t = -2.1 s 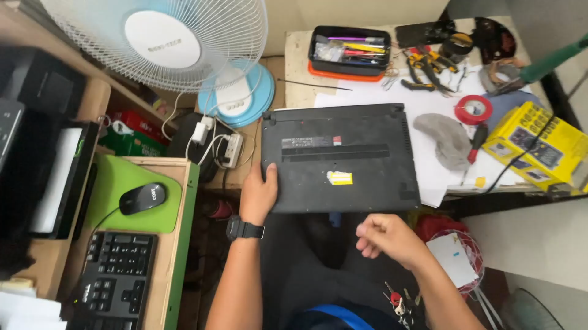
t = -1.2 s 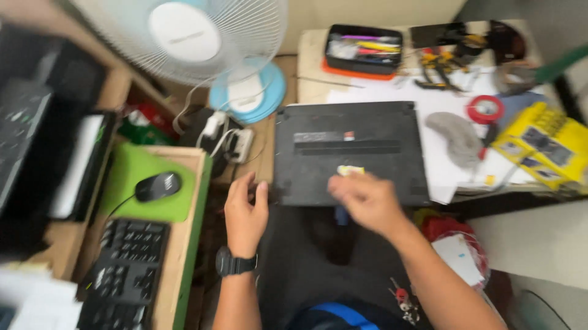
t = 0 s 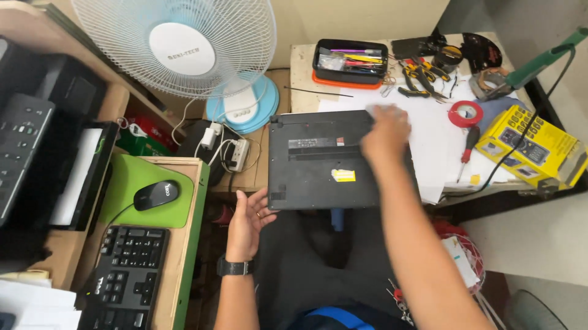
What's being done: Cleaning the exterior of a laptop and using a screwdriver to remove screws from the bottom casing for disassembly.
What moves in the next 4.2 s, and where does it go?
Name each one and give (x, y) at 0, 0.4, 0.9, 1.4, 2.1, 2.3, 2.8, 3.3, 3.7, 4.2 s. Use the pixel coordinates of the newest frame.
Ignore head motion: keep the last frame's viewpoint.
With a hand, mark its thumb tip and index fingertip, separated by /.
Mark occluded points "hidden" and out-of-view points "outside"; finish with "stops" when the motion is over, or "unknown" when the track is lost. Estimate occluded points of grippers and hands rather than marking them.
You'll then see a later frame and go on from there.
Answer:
black laptop: (340, 159) (348, 160) (344, 159) (354, 126) (346, 143) (350, 154) (340, 155) (348, 155) stops
grey cloth: (380, 113) (306, 125) (465, 164) (441, 163) (448, 139) (436, 142) (417, 146) (278, 145) (407, 125) (296, 128)
left hand: (236, 193)/(266, 190) (241, 193)/(271, 193) (280, 177)/(287, 188) (292, 146)/(301, 133) (281, 181)/(287, 163) (290, 183)/(293, 168) (284, 175)/(291, 182) (272, 175)/(278, 178) (272, 174)/(279, 176) (260, 176)/(275, 176)
right hand: (380, 132)/(373, 109) (335, 140)/(312, 123) (476, 170)/(486, 150) (441, 171)/(461, 151) (453, 148)/(460, 130) (448, 139)/(449, 131) (432, 156)/(423, 140) (292, 155)/(268, 157) (417, 145)/(408, 122) (292, 152)/(272, 137)

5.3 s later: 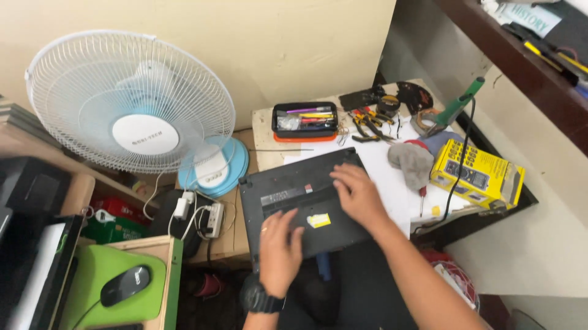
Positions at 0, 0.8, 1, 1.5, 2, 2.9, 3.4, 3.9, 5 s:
black plastic box of small tools: (305, 119) (305, 119) (305, 119) (305, 119) (304, 119) (321, 198) (320, 221) (330, 217) (324, 218)
left hand: (298, 227)/(296, 212) (314, 212)/(302, 194) (310, 210)/(303, 195) (311, 211)/(302, 194) (312, 211)/(301, 196) (272, 223)/(260, 205) (299, 240)/(291, 221) (320, 226)/(314, 210) (316, 212)/(318, 206)
right hand: (338, 182)/(331, 174) (323, 155)/(319, 150) (324, 175)/(318, 170) (336, 199)/(330, 192) (322, 143)/(320, 132) (347, 215)/(343, 216) (351, 239)/(348, 230) (347, 217)/(343, 205) (345, 221)/(342, 217)

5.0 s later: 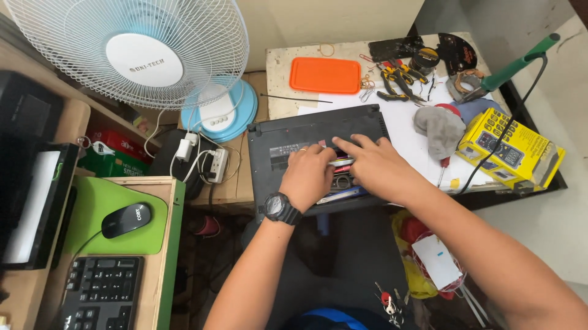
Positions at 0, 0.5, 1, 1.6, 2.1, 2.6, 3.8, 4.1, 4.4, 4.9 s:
black plastic box of small tools: (338, 176) (340, 177) (345, 175) (341, 176) (343, 175) (343, 177) (328, 55) (324, 69) stops
black-handled precision screwdriver: hidden hidden (397, 166) (426, 187) (414, 176) (408, 180) (412, 193) (410, 191) (409, 183) (319, 200)
left hand: (331, 168)/(333, 162) (329, 167)/(332, 162) (336, 173)/(333, 174) (336, 176)/(334, 175) (346, 181)/(338, 177) (340, 190)/(339, 178) (330, 85)/(339, 25) (328, 93)/(332, 40) (333, 108)/(327, 74) (255, 229)/(248, 213)
right hand: (361, 182)/(359, 177) (369, 171)/(362, 163) (422, 164)/(417, 161) (462, 172)/(459, 167) (438, 151)/(435, 147) (432, 153)/(428, 149) (428, 164)/(421, 159) (425, 162)/(416, 158) (432, 158)/(422, 154) (327, 184)/(323, 166)

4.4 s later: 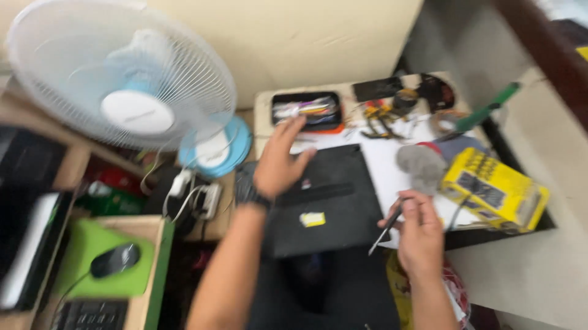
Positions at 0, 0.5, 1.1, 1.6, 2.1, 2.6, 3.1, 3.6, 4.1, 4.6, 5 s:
black-handled precision screwdriver: (389, 225) (298, 244) (253, 244) (248, 245) (226, 257) (231, 255) (237, 250) (250, 243) (252, 244) (259, 235) (261, 232)
left hand: (312, 151)/(305, 120) (240, 270)/(234, 253) (265, 253)/(254, 243) (267, 249)/(257, 239) (267, 250)/(257, 239) (263, 252)/(249, 239) (255, 250)/(254, 246) stops
right hand: (410, 200)/(401, 196) (305, 227)/(302, 210) (261, 235)/(255, 224) (254, 235)/(247, 224) (229, 260)/(219, 251) (235, 251)/(220, 245) (242, 250)/(230, 239) (248, 250)/(243, 243) (246, 251)/(244, 245) (256, 244)/(250, 229) (258, 243)/(253, 226)

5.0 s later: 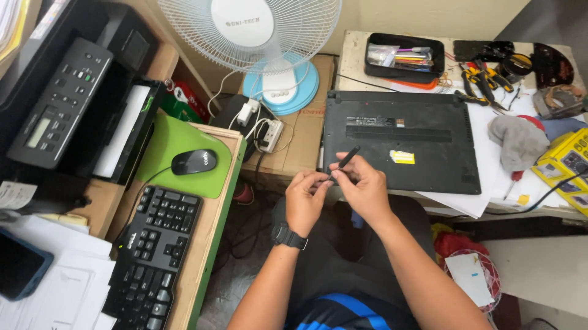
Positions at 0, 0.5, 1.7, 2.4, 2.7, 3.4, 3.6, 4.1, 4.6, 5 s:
black plastic box of small tools: (404, 58) (404, 58) (404, 58) (404, 58) (404, 58) (403, 58) (401, 57) (463, 17) (468, 28) (480, 41)
black-handled precision screwdriver: (344, 163) (440, 146) (462, 146) (464, 151) (460, 150) hidden hidden hidden hidden hidden
left hand: (329, 183)/(327, 176) (353, 159)/(357, 157) (401, 154)/(399, 153) (402, 156)/(401, 155) (404, 161)/(401, 160) (405, 165)/(405, 169) stops
right hand: (337, 173)/(337, 155) (434, 146)/(440, 134) (457, 151)/(461, 138) (457, 155)/(454, 146) (450, 155)/(449, 151) (422, 82)/(424, 64) (413, 79)/(410, 72) (489, 48)/(486, 37) (497, 50)/(489, 46) (496, 62)/(493, 55)

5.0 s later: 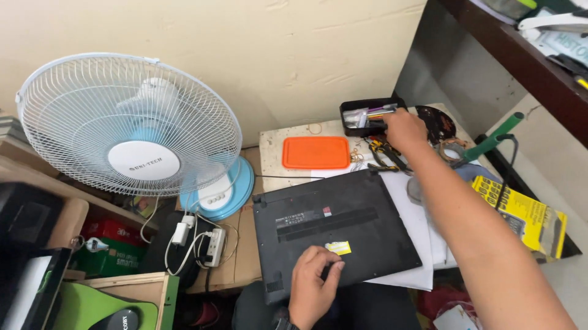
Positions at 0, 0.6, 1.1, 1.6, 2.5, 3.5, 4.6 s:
orange plastic lid: (316, 153) (316, 153) (316, 152) (299, 150) stops
black-handled precision screwdriver: hidden hidden (392, 237) (375, 242) (336, 270) (318, 281) (338, 170)
left hand: (340, 262)/(340, 264) (312, 171)/(312, 173) (304, 168)/(302, 156) (294, 169)/(293, 165) (299, 296)/(305, 285) (317, 289)/(318, 286) (321, 184)/(320, 183)
right hand: (391, 131)/(386, 126) (351, 218)/(352, 206) (387, 242)/(386, 231) (372, 251)/(370, 236) (334, 278)/(339, 250) (311, 289)/(304, 280) (382, 135)/(378, 129)

